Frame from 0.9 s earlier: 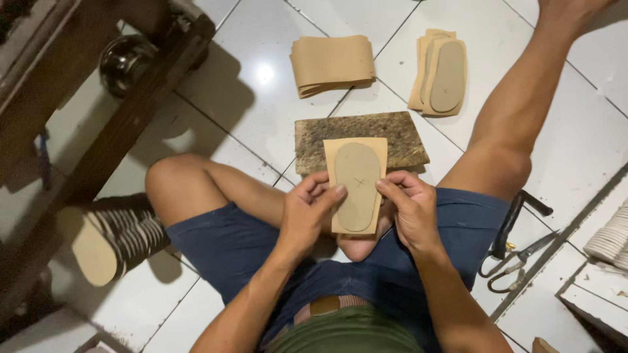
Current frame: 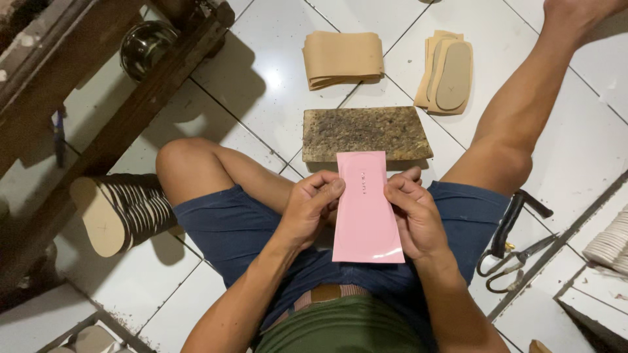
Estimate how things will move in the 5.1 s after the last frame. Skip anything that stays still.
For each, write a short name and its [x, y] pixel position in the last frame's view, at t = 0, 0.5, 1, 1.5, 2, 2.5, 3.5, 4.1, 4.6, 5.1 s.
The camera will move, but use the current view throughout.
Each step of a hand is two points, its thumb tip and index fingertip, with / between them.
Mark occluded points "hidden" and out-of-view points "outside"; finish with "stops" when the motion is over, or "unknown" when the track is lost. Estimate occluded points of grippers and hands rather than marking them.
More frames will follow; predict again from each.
tan and pink sheet with attached insole: [366, 207] [413, 151] [449, 74] stops
tan sheet with pink face: [343, 55] [343, 55] [343, 55] [343, 55] [343, 55] [352, 24] [351, 143] stops
grey-beige oval insole: [97, 218] [97, 218] [97, 218] [97, 218] [97, 218] [67, 201] [289, 179] [357, 148] stops
left hand: [341, 184]/[346, 184] [356, 207]/[371, 183] [171, 181]/[156, 168] [49, 215]/[1, 207] [46, 216]/[25, 209] [79, 191]/[27, 190] [287, 146]/[290, 139] [329, 152]/[324, 161] [329, 153]/[324, 162] [339, 168]/[332, 180]
right hand: [389, 188]/[386, 191] [451, 165]/[450, 156] [468, 95]/[495, 75] [375, 72]/[383, 44] [346, 67]/[348, 62] [369, 28]/[368, 26] [358, 169]/[356, 151] [385, 152]/[394, 133] [383, 155]/[391, 143] [347, 176]/[348, 136]

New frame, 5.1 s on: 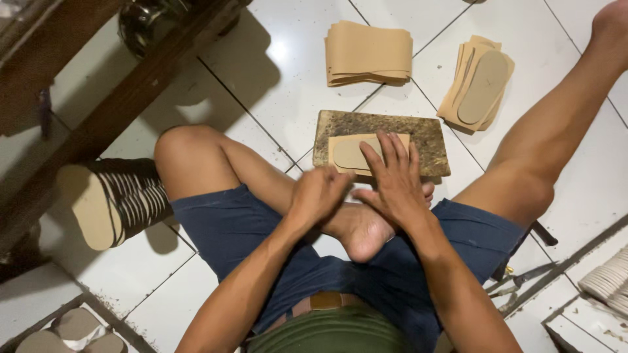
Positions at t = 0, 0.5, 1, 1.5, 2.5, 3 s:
tan sheet with pink face: [368, 154] [374, 209] [371, 220] [366, 155] [378, 151] [374, 164]
grey-beige oval insole: [368, 155] hidden hidden hidden hidden [375, 169]
left hand: [351, 177]/[342, 186] [346, 192]/[349, 188] [345, 178]/[347, 175] [344, 188]/[358, 156] [333, 188]/[356, 159] [355, 152]/[356, 132]
right hand: [359, 186]/[366, 145] [385, 195]/[382, 191] [377, 202]/[376, 198] [398, 152]/[401, 145] [428, 111]/[406, 82] [397, 187]/[392, 172]

